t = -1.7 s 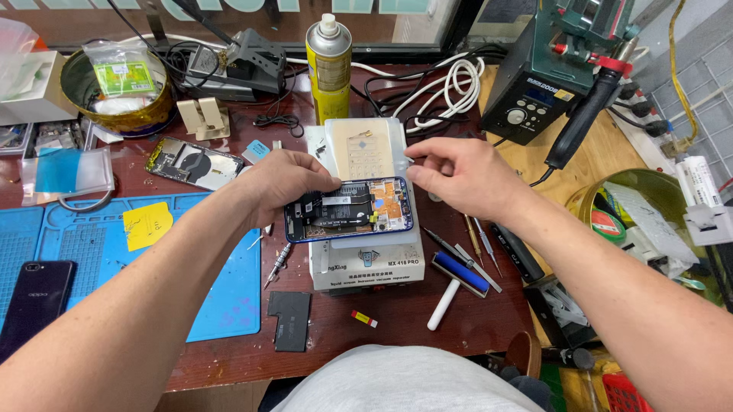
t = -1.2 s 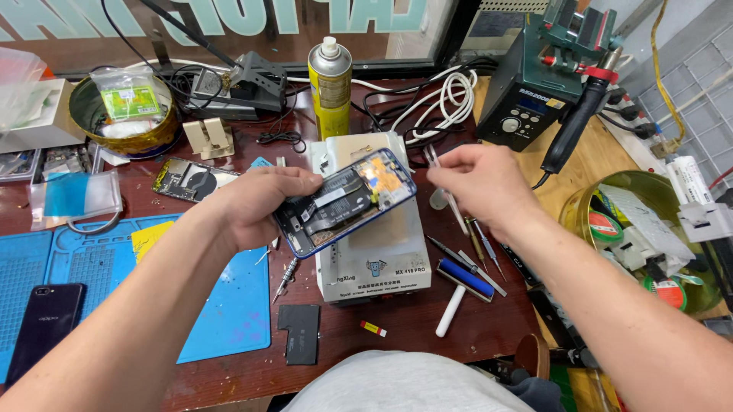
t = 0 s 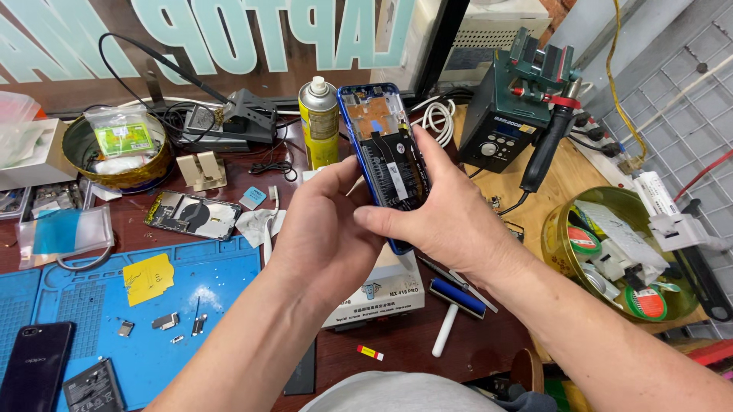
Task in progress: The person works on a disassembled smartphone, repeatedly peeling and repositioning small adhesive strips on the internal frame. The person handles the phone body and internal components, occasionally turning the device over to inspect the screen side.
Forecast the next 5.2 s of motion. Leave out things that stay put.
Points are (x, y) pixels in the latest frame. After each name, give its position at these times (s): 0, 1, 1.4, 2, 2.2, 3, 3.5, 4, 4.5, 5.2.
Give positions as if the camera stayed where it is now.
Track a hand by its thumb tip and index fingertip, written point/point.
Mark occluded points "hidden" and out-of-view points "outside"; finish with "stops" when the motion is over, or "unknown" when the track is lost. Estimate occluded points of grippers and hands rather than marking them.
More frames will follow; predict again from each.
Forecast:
opened blue smartphone frame: (386, 160) (377, 153) (375, 151) (373, 153) (371, 156) (373, 173) (332, 185) (353, 232) (354, 245) (307, 236)
left hand: (353, 164)/(382, 151) (345, 158)/(371, 140) (343, 155)/(368, 140) (343, 154)/(369, 143) (343, 159)/(369, 145) (344, 173)/(369, 165) (298, 176)/(325, 174) (334, 212)/(341, 211) (337, 223)/(341, 214) (287, 217)/(291, 214)
right hand: (360, 216)/(395, 127) (353, 208)/(400, 117) (351, 203)/(405, 109) (351, 206)/(405, 110) (349, 209)/(405, 113) (345, 223)/(401, 135) (455, 169)/(452, 167) (410, 258)/(409, 249) (420, 241)/(424, 241) (406, 236)/(412, 233)

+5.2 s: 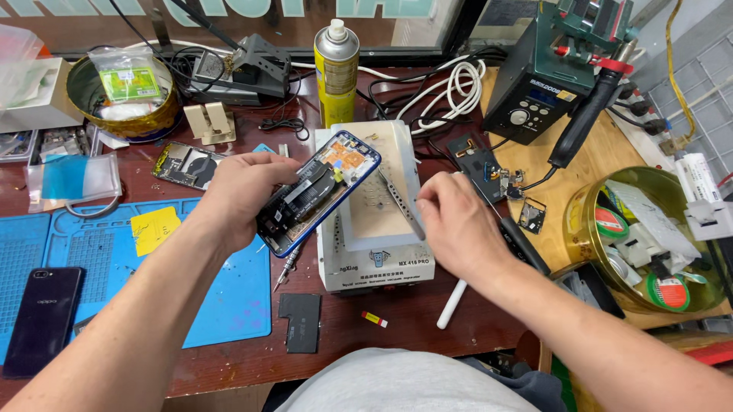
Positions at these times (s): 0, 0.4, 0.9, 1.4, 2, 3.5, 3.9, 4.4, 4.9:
opened blue smartphone frame: (317, 193) (315, 194) (315, 209) (319, 206) (364, 198) (373, 206) (373, 206) (373, 206) (365, 208)
metal tweezers: (400, 205) (385, 193) hidden hidden (434, 237) (426, 261) stops
tiny adhesive strip: hidden hidden hidden hidden hidden (398, 144) (399, 149) (392, 161) (368, 171)
left hand: (296, 172)/(301, 169) (293, 172)/(299, 168) (295, 189)/(302, 181) (295, 183)/(303, 178) (346, 172)/(349, 168) (389, 141)/(382, 118) (387, 149)/(371, 120) (384, 161)/(373, 134) (347, 163)/(342, 139)
right hand: (422, 201)/(428, 198) (396, 199)/(396, 194) (400, 193)/(398, 186) (400, 194)/(396, 187) (432, 223)/(435, 224) (408, 146)/(412, 139) (404, 151)/(408, 134) (401, 165)/(400, 156) (382, 168)/(382, 165)

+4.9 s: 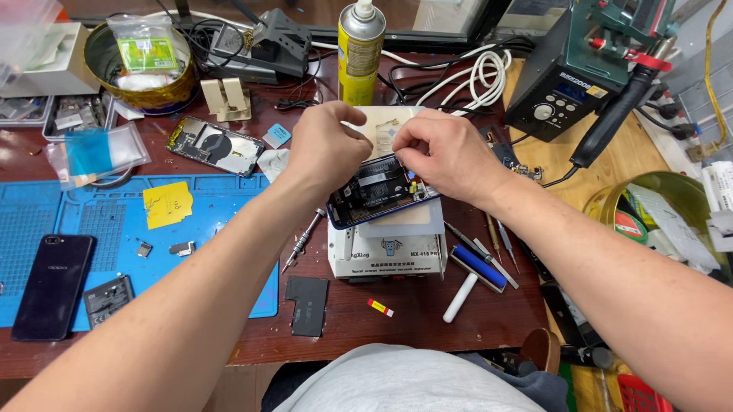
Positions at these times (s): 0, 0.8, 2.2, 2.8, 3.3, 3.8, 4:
left hand: (365, 145)/(361, 120) (375, 158)/(371, 139) (381, 157)/(369, 135) (380, 157)/(369, 134) (374, 158)/(368, 137) (380, 158)/(368, 140) (380, 157)/(367, 138)

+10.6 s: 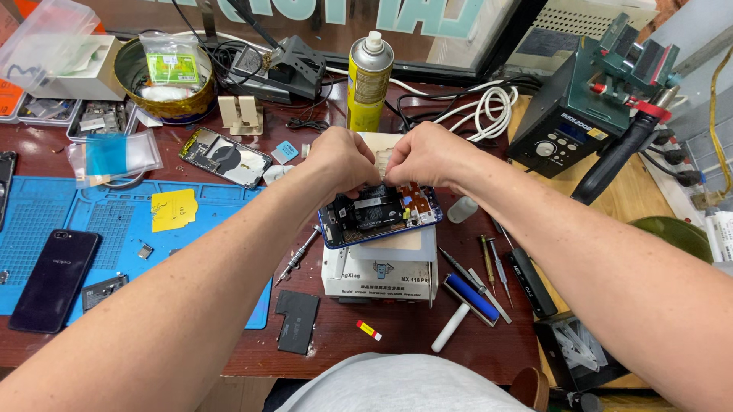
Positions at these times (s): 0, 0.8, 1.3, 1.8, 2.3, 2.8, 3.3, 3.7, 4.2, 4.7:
tiny adhesive strip: (383, 182) (383, 183) (384, 181) (374, 180) (417, 107) (416, 106) (412, 107) (413, 119) (394, 164) (386, 179)
left hand: (379, 183)/(371, 171) (377, 186)/(371, 175) (376, 182)/(370, 171) (367, 176)/(370, 161) (391, 110)/(396, 94) (405, 108)/(391, 88) (401, 109)/(382, 80) (404, 121)/(384, 83) (359, 162)/(362, 141) (363, 179)/(369, 164)
right hand: (393, 184)/(394, 181) (395, 185)/(395, 180) (397, 183)/(396, 180) (387, 183)/(379, 177) (432, 97)/(421, 93) (429, 107)/(419, 98) (422, 111)/(416, 100) (422, 116)/(419, 108) (404, 164)/(404, 158) (396, 180)/(397, 175)

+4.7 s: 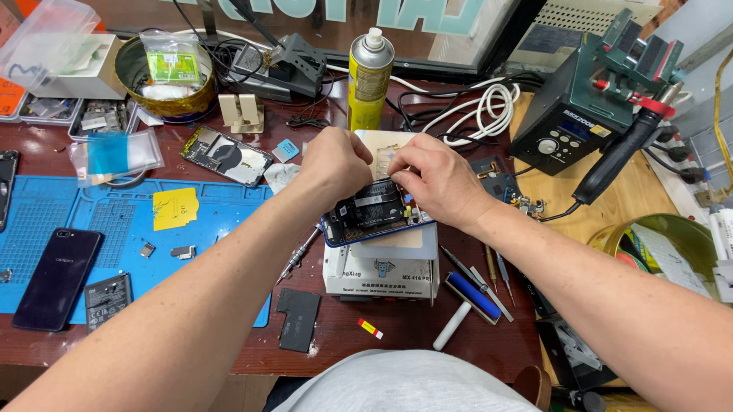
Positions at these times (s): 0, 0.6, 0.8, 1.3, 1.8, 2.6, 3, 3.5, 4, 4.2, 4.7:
tiny adhesive strip: (386, 176) (384, 178) (382, 178) (384, 178) (384, 178) (383, 179) (384, 180) (385, 180) (388, 146) (386, 145) (389, 134)
left hand: (363, 177)/(369, 162) (371, 186)/(365, 166) (373, 184)/(366, 167) (375, 183)/(367, 171) (377, 182)/(366, 171) (376, 181)/(372, 173) (379, 185)/(367, 174) (378, 184)/(367, 172) (382, 149)/(387, 144) (383, 149)/(386, 141) (383, 136)/(384, 129)
right hand: (395, 177)/(397, 172) (394, 179)/(397, 175) (392, 178)/(394, 175) (396, 180)/(390, 174) (394, 177)/(395, 174) (394, 179)/(395, 174) (394, 180)/(396, 176) (395, 182)/(391, 174) (398, 147)/(396, 142) (394, 145)/(388, 138) (394, 139)/(391, 138)

